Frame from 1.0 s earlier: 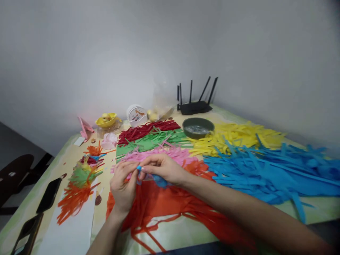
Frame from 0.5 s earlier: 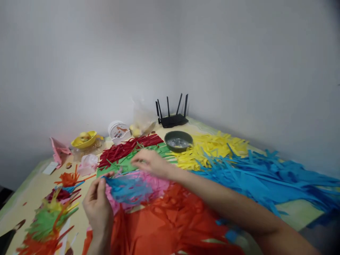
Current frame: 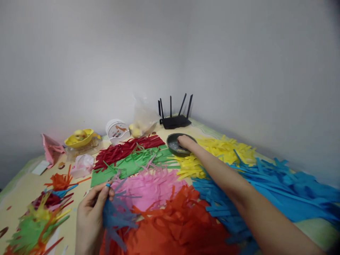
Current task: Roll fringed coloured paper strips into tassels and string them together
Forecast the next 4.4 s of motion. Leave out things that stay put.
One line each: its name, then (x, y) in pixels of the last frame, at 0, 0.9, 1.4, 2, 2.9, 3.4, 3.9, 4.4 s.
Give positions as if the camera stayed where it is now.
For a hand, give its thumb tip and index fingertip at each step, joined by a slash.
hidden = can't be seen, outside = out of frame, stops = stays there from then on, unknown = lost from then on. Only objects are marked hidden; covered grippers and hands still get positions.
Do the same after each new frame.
blue fringed paper tassel: (115, 209) outside outside outside outside outside outside outside
left hand: (109, 188)/(109, 191) (123, 215)/(122, 217) (131, 216)/(132, 215) (129, 213)/(129, 214) (123, 226)/(126, 225) (119, 222)/(123, 223) (121, 219)/(122, 216) (115, 221)/(113, 224)
right hand: (174, 145)/(175, 142) (127, 215)/(119, 211) (132, 212)/(130, 213) (132, 211)/(128, 211) (128, 224)/(128, 218) (125, 224)/(127, 216) (125, 218)/(126, 214) (118, 226)/(119, 212)

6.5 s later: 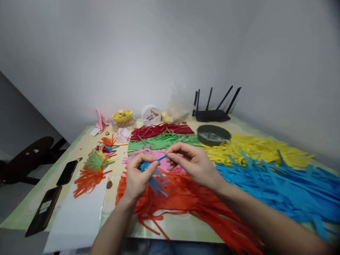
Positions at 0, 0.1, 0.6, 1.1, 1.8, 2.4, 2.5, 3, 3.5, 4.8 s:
blue fringed paper tassel: (148, 169) (145, 171) (139, 202) (80, 191) (86, 187) stops
left hand: (158, 162)/(154, 164) (155, 167)/(152, 168) (128, 201)/(130, 197) (104, 181)/(105, 182) (161, 135)/(159, 132) (153, 132)/(152, 134) (152, 133)/(151, 134) (161, 134)/(160, 131) unknown
right hand: (168, 155)/(168, 157) (165, 163)/(164, 161) (160, 186)/(157, 184) (176, 182)/(174, 183) (160, 136)/(160, 133) (162, 134)/(162, 132) (166, 132)/(168, 130) (164, 134)/(164, 132) (166, 132)/(166, 130) (160, 136)/(161, 134)

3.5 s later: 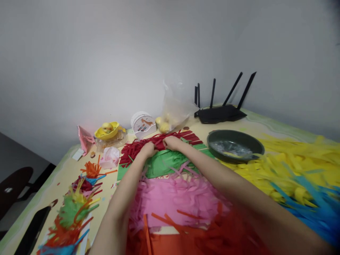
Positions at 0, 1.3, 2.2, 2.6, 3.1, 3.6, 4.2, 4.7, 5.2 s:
dark red fringed paper sheet: (158, 143) (156, 143) (77, 136) outside outside outside outside outside outside
right hand: (164, 148)/(164, 145) (158, 155)/(158, 151) (153, 144)/(151, 140) outside/(125, 238) outside outside outside outside outside

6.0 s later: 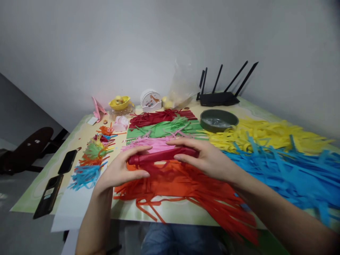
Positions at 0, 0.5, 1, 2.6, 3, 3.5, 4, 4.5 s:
dark red fringed paper sheet: (159, 157) (161, 156) (162, 160) (165, 166) (168, 169) (155, 155) (162, 134) (156, 141)
left hand: (150, 169)/(152, 150) (152, 158)/(150, 160) (146, 161)/(149, 155) (148, 172)/(154, 174) (163, 173)/(165, 177) (155, 162)/(163, 158) (159, 133)/(159, 131) (147, 123)/(146, 126)
right hand: (176, 154)/(165, 144) (174, 154)/(173, 157) (179, 157)/(170, 156) (182, 163)/(178, 166) (185, 171)/(176, 180) (165, 163)/(163, 168) (162, 131)/(160, 130) (208, 114)/(210, 111)

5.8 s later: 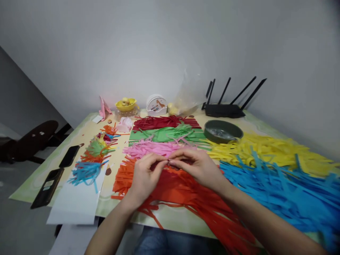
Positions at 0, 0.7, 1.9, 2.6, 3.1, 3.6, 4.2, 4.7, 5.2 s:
dark red fringed paper sheet: (167, 167) (160, 176) (157, 178) (142, 194) (74, 178) (81, 176) stops
left hand: (166, 162)/(169, 164) (161, 168)/(162, 168) (159, 174)/(157, 172) (130, 181)/(129, 180) (101, 175)/(104, 174) unknown
right hand: (169, 162)/(169, 161) (163, 167)/(163, 166) (162, 169)/(161, 171) (161, 168)/(160, 169) (179, 152)/(176, 154) (174, 163)/(173, 165) (176, 159)/(172, 159) (161, 164)/(160, 160) unknown

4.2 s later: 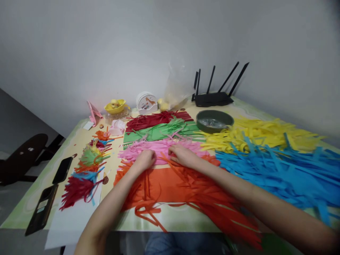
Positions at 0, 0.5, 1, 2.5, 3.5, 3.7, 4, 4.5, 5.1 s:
pink fringed paper sheet: (161, 152) (159, 149) hidden (158, 174) (156, 187) (161, 190) (157, 186) (164, 185) (160, 184)
left hand: (153, 158)/(155, 159) (148, 150)/(152, 148) unknown
right hand: (172, 158)/(169, 158) (158, 164)/(157, 161) unknown

